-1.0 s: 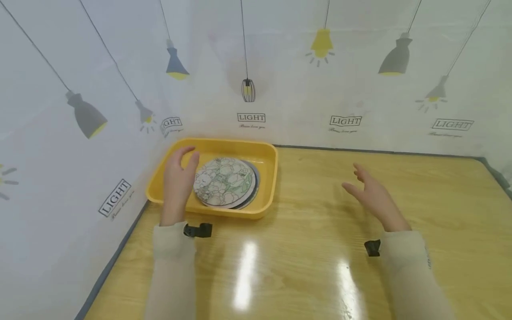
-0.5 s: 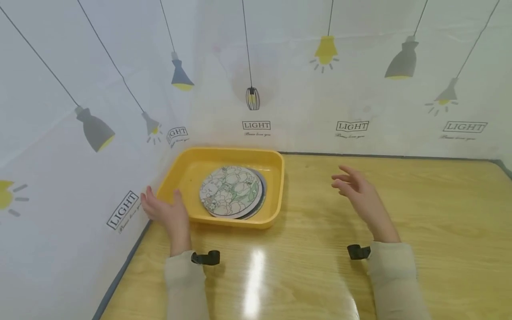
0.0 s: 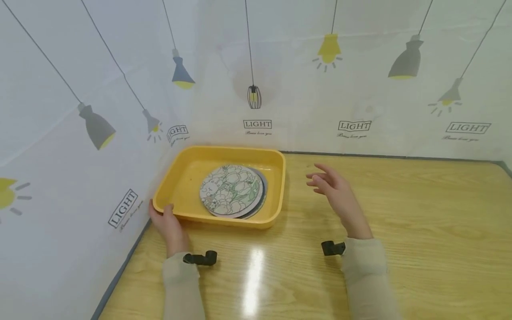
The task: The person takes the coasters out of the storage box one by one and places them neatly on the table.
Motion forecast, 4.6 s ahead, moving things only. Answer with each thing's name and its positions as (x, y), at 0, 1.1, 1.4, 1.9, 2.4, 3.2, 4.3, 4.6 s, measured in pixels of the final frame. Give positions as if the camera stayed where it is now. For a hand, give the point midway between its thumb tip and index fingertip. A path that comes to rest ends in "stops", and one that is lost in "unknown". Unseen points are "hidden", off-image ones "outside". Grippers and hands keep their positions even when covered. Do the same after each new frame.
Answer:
right hand: (312, 170) (248, 185) (251, 187) (248, 196) (243, 185) (240, 197) (253, 184) (254, 180)

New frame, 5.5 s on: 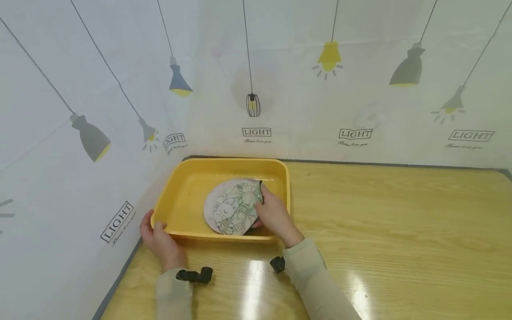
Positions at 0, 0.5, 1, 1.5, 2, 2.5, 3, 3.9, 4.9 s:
green floral round coaster: (238, 207) (239, 205) (247, 186) (249, 188) (261, 194) (286, 204) (294, 211) (311, 205) (338, 194)
right hand: (256, 190) (260, 189) (272, 180) (276, 182) (289, 186) (312, 193) (319, 198) (339, 198) (364, 193)

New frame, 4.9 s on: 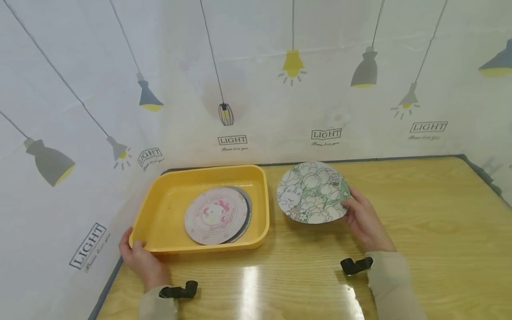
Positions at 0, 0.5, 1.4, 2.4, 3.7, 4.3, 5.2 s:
green floral round coaster: (314, 193) (328, 186) (357, 187) (369, 186) (397, 187) (412, 189) (416, 194)
right hand: (338, 190) (349, 188) (375, 192) (385, 191) (409, 193) (424, 194) (432, 201)

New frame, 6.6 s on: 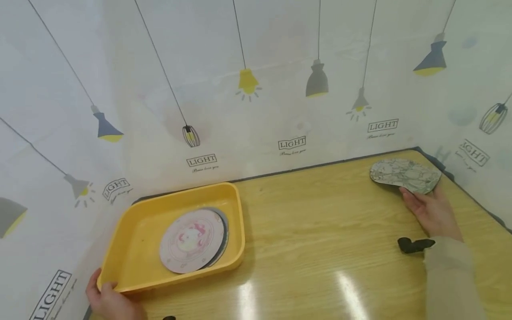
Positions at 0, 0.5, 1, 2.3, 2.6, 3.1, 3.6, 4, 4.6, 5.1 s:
green floral round coaster: (405, 175) (404, 176) hidden (393, 185) stops

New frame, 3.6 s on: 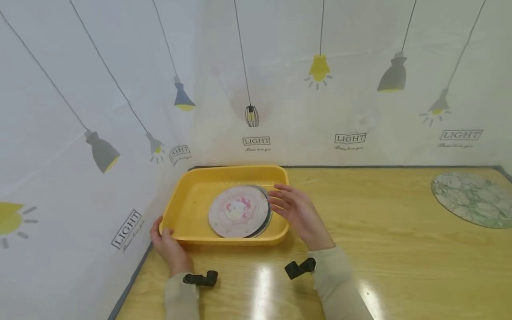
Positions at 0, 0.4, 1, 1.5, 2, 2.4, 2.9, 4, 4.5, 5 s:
right hand: (279, 187) (269, 190) (255, 193) (248, 202) (250, 197) (246, 204) (251, 201) (254, 197) stops

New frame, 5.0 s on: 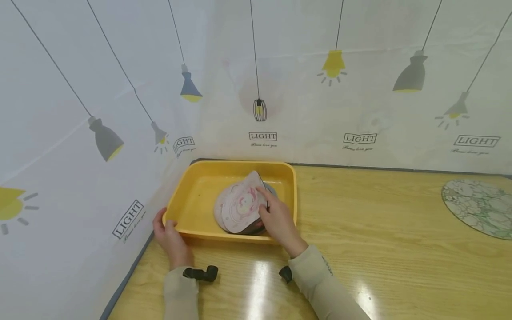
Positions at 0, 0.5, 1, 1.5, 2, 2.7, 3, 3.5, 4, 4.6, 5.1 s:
pink cartoon round coaster: (243, 204) (244, 203) (244, 204) (244, 204) (245, 203) (246, 200) (247, 197) (245, 195) (251, 187) (278, 181) (299, 177)
right hand: (259, 194) (259, 194) (259, 194) (259, 194) (259, 194) (264, 190) (264, 188) (267, 187) (278, 180) (305, 177) (327, 175)

